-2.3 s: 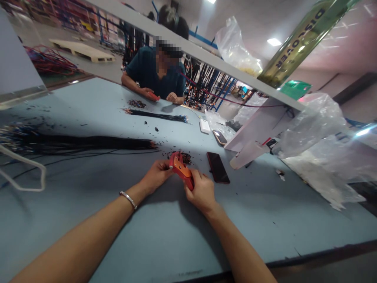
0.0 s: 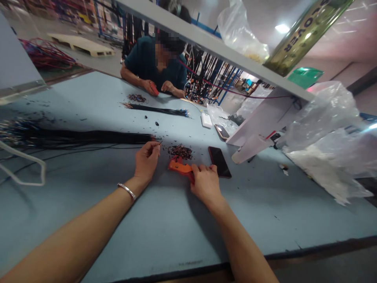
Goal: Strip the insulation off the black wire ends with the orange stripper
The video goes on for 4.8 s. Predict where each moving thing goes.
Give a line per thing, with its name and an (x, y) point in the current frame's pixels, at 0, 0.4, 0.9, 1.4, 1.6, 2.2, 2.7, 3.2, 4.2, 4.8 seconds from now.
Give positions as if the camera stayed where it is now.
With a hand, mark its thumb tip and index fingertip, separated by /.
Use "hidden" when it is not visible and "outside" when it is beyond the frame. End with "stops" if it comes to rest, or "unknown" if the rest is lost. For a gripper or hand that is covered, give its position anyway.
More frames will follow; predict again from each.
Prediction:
orange wire stripper: (182, 168) (182, 172) (196, 166) (193, 168) stops
short black wire: (153, 148) (158, 150) (164, 156) (166, 158) (165, 157) (167, 159) stops
left hand: (160, 146)/(160, 147) (163, 149)/(164, 150) (172, 157)/(172, 161) (173, 158)/(172, 163) (173, 157)/(173, 162) (175, 158)/(176, 162) stops
right hand: (195, 180)/(193, 170) (195, 183)/(191, 171) (196, 185)/(188, 174) (193, 189)/(187, 179) (195, 189)/(186, 181) (194, 192)/(183, 182) (192, 192)/(184, 184) (190, 190)/(187, 187) (188, 189)/(187, 188) (186, 187)/(190, 192)

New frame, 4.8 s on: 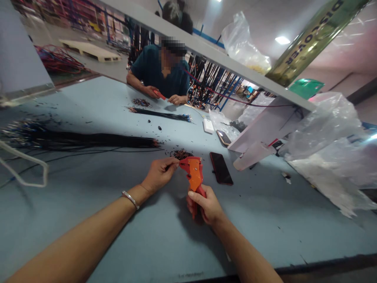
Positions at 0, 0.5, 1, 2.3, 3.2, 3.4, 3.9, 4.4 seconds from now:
orange wire stripper: (195, 177) (196, 176) (200, 173) (184, 174) (183, 173) stops
left hand: (178, 164)/(180, 168) (179, 164)/(180, 169) (176, 162)/(178, 166) (179, 167)/(179, 171) (184, 174)/(186, 173) stops
right hand: (188, 193)/(191, 198) (189, 191)/(191, 194) (197, 187)/(192, 183) (187, 188)/(185, 175) (192, 187)/(190, 172) (192, 187)/(190, 172) (192, 185)/(190, 177) (191, 181)/(190, 177)

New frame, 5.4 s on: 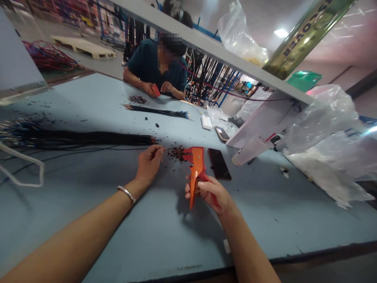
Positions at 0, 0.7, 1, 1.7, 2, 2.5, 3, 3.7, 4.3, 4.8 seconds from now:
orange wire stripper: (197, 168) (199, 170) (201, 170) (201, 171) (200, 169) (194, 173) (191, 175) stops
short black wire: (156, 152) (167, 154) hidden hidden hidden hidden hidden hidden hidden hidden
short black wire: hidden hidden hidden (173, 147) (166, 156) (164, 162) stops
left hand: (163, 149)/(165, 153) (171, 155)/(172, 158) (178, 162)/(178, 164) (178, 150)/(179, 153) (173, 157)/(174, 158) (169, 163)/(172, 163) (171, 162)/(173, 163) (172, 163)/(173, 167) stops
right hand: (198, 184)/(189, 179) (198, 178)/(192, 177) (198, 177)/(193, 176) (198, 176)/(194, 175) (198, 177)/(193, 176) (194, 188)/(186, 183) (192, 195)/(183, 187) (191, 197)/(182, 188) (191, 199)/(182, 190) (188, 198)/(184, 193)

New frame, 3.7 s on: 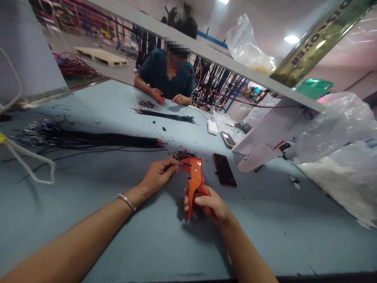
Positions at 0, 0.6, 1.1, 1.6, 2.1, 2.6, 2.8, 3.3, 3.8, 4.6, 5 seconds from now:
orange wire stripper: (195, 179) (195, 180) (194, 180) (195, 181) (195, 181) (195, 179) (195, 178) (196, 177) (198, 174) (197, 176) (206, 172)
right hand: (195, 201)/(187, 191) (195, 203)/(186, 193) (192, 201)/(188, 196) (191, 200)/(190, 199) (189, 198)/(191, 200) (189, 195)/(191, 199) (189, 194)/(192, 198) (192, 192)/(193, 196) (199, 187)/(191, 183) (193, 195)/(188, 185) (197, 189)/(196, 180)

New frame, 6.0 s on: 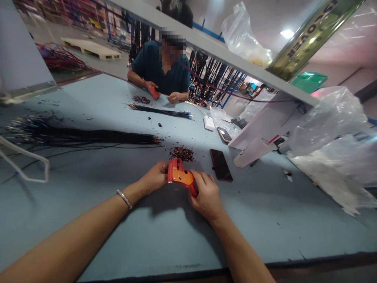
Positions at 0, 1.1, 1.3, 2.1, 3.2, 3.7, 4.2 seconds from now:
orange wire stripper: (182, 176) (180, 168) (181, 167) (182, 165) (211, 166) (213, 173) (207, 177)
short black wire: (166, 173) (165, 167) (166, 165) (161, 156) (164, 159) stops
left hand: (183, 178)/(182, 178) (181, 170)/(173, 175) (181, 168)/(173, 173) (167, 157)/(167, 158) (169, 158)/(171, 161) stops
right hand: (192, 187)/(189, 171) (189, 181)/(186, 175) (188, 179)/(187, 176) (190, 177)/(190, 164) (217, 182)/(204, 169) (216, 188)/(215, 189) (206, 186)/(215, 194)

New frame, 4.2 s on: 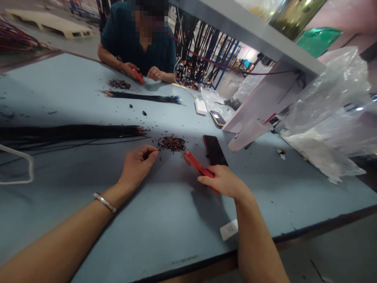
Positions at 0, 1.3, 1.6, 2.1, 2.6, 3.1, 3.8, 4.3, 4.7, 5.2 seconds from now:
orange wire stripper: (199, 167) (190, 161) (200, 162) (200, 156) (194, 161) (193, 158) (183, 166) (185, 167) (183, 168) (182, 170)
left hand: (158, 153)/(158, 155) (157, 154)/(158, 157) (157, 154)/(159, 158) (156, 154)/(158, 158) (157, 155)/(160, 155) (155, 154)/(158, 156) (155, 154)/(157, 155) (158, 154)/(163, 154) (160, 156)/(165, 157) (161, 157)/(165, 159)
right hand: (199, 177)/(208, 184) (198, 174)/(199, 171) (207, 173)/(203, 166) (206, 169)/(203, 159) (197, 174)/(195, 164) (189, 174)/(185, 164) (183, 189)/(175, 175) (187, 190)/(176, 177) (184, 193)/(174, 179) (183, 192)/(175, 186)

